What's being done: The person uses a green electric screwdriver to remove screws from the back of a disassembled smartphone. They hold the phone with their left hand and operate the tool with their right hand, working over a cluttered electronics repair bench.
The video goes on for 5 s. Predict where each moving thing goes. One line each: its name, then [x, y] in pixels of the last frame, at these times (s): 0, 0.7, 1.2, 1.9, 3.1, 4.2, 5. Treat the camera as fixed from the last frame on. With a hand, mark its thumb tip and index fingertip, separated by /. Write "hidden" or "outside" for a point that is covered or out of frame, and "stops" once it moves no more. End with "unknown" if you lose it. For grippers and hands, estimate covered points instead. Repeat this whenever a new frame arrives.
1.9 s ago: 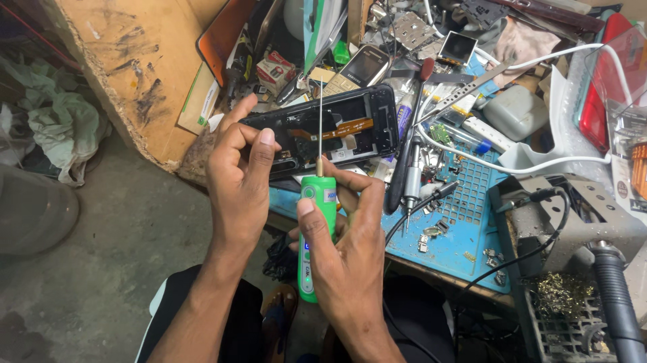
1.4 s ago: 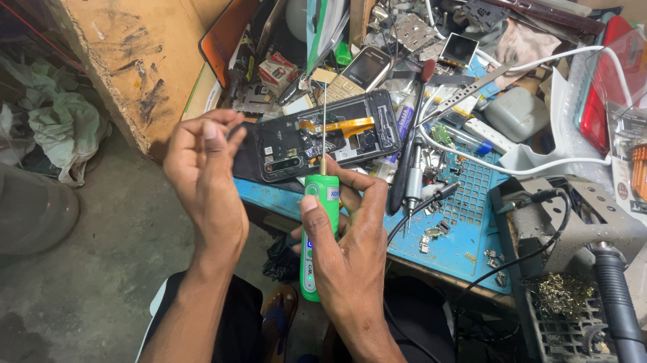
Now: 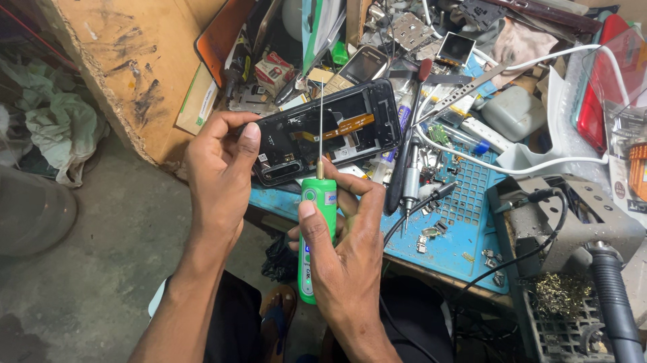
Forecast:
black disassembled smartphone with orange flex cable: [323, 132] [298, 106] [296, 108] [298, 122] [300, 128] [303, 119] [302, 121]
green electric screwdriver: [317, 230] [323, 277] [326, 287] [333, 311] [370, 348] [339, 273] [345, 292]
left hand: [259, 123]/[261, 120] [218, 115]/[236, 102] [223, 118]/[231, 95] [227, 119]/[239, 103] [224, 120]/[237, 104] [229, 119]/[242, 100] [231, 123]/[243, 105]
right hand: [306, 203]/[333, 180] [305, 257]/[329, 223] [304, 275]/[324, 236] [314, 309]/[334, 264] [358, 350]/[374, 292] [322, 259]/[333, 222] [323, 284]/[335, 251]

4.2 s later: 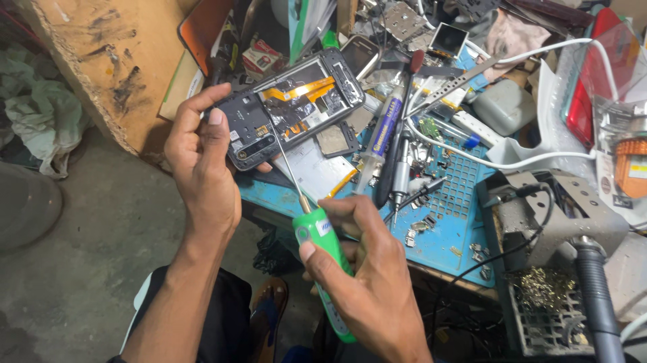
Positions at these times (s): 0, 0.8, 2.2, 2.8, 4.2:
green electric screwdriver: [328, 264] [333, 283] [326, 284] [329, 283] [319, 293]
right hand: [310, 250]/[322, 214] [311, 275]/[324, 243] [304, 276]/[320, 241] [308, 272]/[322, 240] [296, 285]/[312, 251]

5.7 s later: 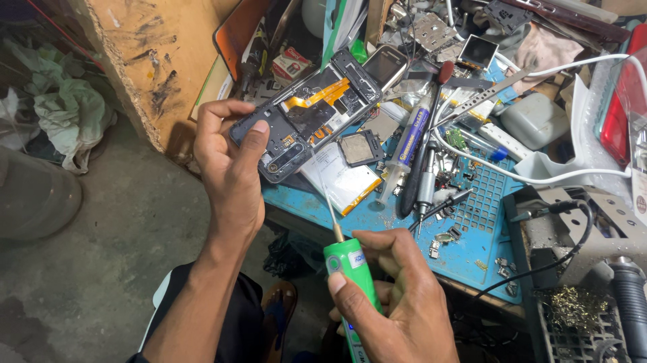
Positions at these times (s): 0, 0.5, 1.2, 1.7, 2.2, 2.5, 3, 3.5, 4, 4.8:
black disassembled smartphone with orange flex cable: [306, 116] [316, 121] [329, 127] [268, 80] [272, 82] [272, 82] [275, 82] [285, 85] stops
green electric screwdriver: [355, 292] [342, 280] [345, 268] [349, 272] [356, 286] [357, 286] [357, 286] [356, 282] stops
left hand: [264, 124]/[249, 107] [281, 124]/[276, 102] [293, 153]/[296, 134] [264, 114]/[251, 90] [272, 116]/[248, 68] [274, 117]/[250, 65] [275, 118]/[248, 68] [283, 122]/[267, 65] [283, 122]/[268, 67] [284, 123]/[270, 69]
right hand: [337, 276]/[358, 245] [334, 250]/[350, 218] [342, 245]/[360, 187] [333, 246]/[341, 197] [339, 264]/[342, 229] [339, 263]/[341, 234] [339, 263]/[342, 234] [338, 260]/[341, 229] [340, 259]/[342, 230] [335, 257]/[344, 226]

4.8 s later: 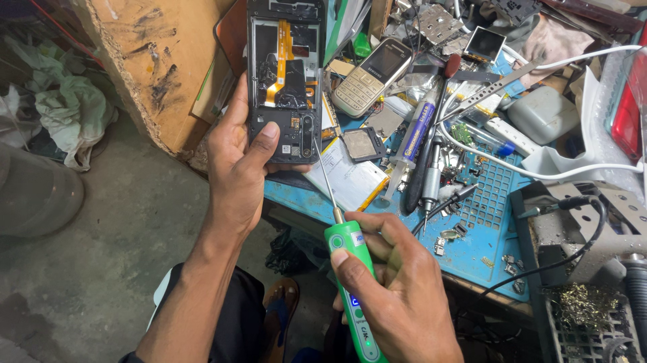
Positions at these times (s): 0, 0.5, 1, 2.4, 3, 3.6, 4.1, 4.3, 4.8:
green electric screwdriver: [356, 279] [355, 277] [355, 276] [359, 284] [356, 275] [353, 278] [358, 285] [360, 290] [360, 293]
left hand: [284, 119]/[270, 63] [283, 119]/[267, 62] [284, 121]/[269, 64] [281, 118]/[261, 58] [285, 124]/[267, 63] [283, 128]/[257, 72] [282, 119]/[257, 60] [278, 117]/[252, 61] [276, 116]/[246, 60]
right hand: [337, 256]/[347, 224] [337, 256]/[345, 222] [335, 250]/[343, 222] [340, 262]/[344, 227] [336, 251]/[345, 217] [334, 254]/[344, 216] [341, 263]/[349, 228] [341, 269]/[353, 235] [343, 275]/[348, 240]

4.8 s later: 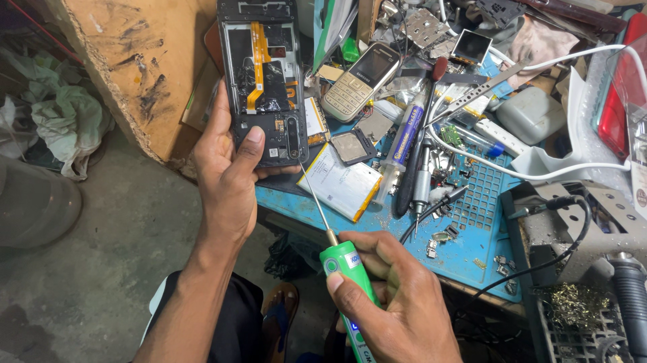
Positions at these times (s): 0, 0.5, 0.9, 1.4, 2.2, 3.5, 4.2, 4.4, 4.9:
black disassembled smartphone with orange flex cable: [263, 82] [262, 81] [263, 82] [268, 83] [273, 84] [270, 91] [281, 101] stops
green electric screwdriver: [353, 296] [357, 294] [352, 293] [351, 292] [350, 290] [327, 281] [326, 288] [321, 291] [364, 268]
left hand: [264, 123]/[234, 69] [262, 121]/[233, 70] [264, 123]/[236, 70] [268, 123]/[239, 70] [271, 126]/[247, 71] [287, 132]/[293, 140] [288, 135]/[293, 147] [285, 134]/[291, 148] [263, 128]/[270, 160]
right hand: [335, 279]/[341, 244] [340, 275]/[351, 239] [336, 276]/[342, 240] [333, 273]/[340, 240] [332, 270]/[339, 240] [305, 261]/[325, 214] [300, 280]/[325, 230] [301, 283]/[323, 236] [328, 239]/[356, 189]

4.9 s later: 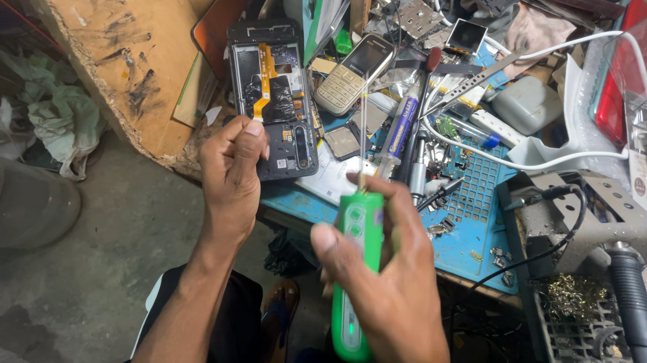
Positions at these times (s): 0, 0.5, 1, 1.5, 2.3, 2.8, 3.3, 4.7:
black disassembled smartphone with orange flex cable: [273, 99] [280, 104] [310, 90] [329, 89] [340, 86] [342, 87] [334, 90] [241, 83]
green electric screwdriver: [357, 264] [331, 186] [345, 184] [351, 185] [355, 187] [356, 187] [355, 192] [340, 286]
left hand: [255, 126]/[263, 157] [268, 136]/[273, 162] [264, 137]/[262, 135] [254, 134]/[265, 138] [304, 165]/[300, 166] [311, 225]/[302, 226] [272, 124]/[261, 96] [246, 124]/[233, 107]
right hand: [320, 236]/[349, 185] [299, 159]/[333, 133] [317, 159]/[353, 135] [327, 157]/[364, 137] [334, 158]/[372, 137] [337, 161]/[372, 141] [328, 165]/[367, 137] [327, 257]/[331, 218]

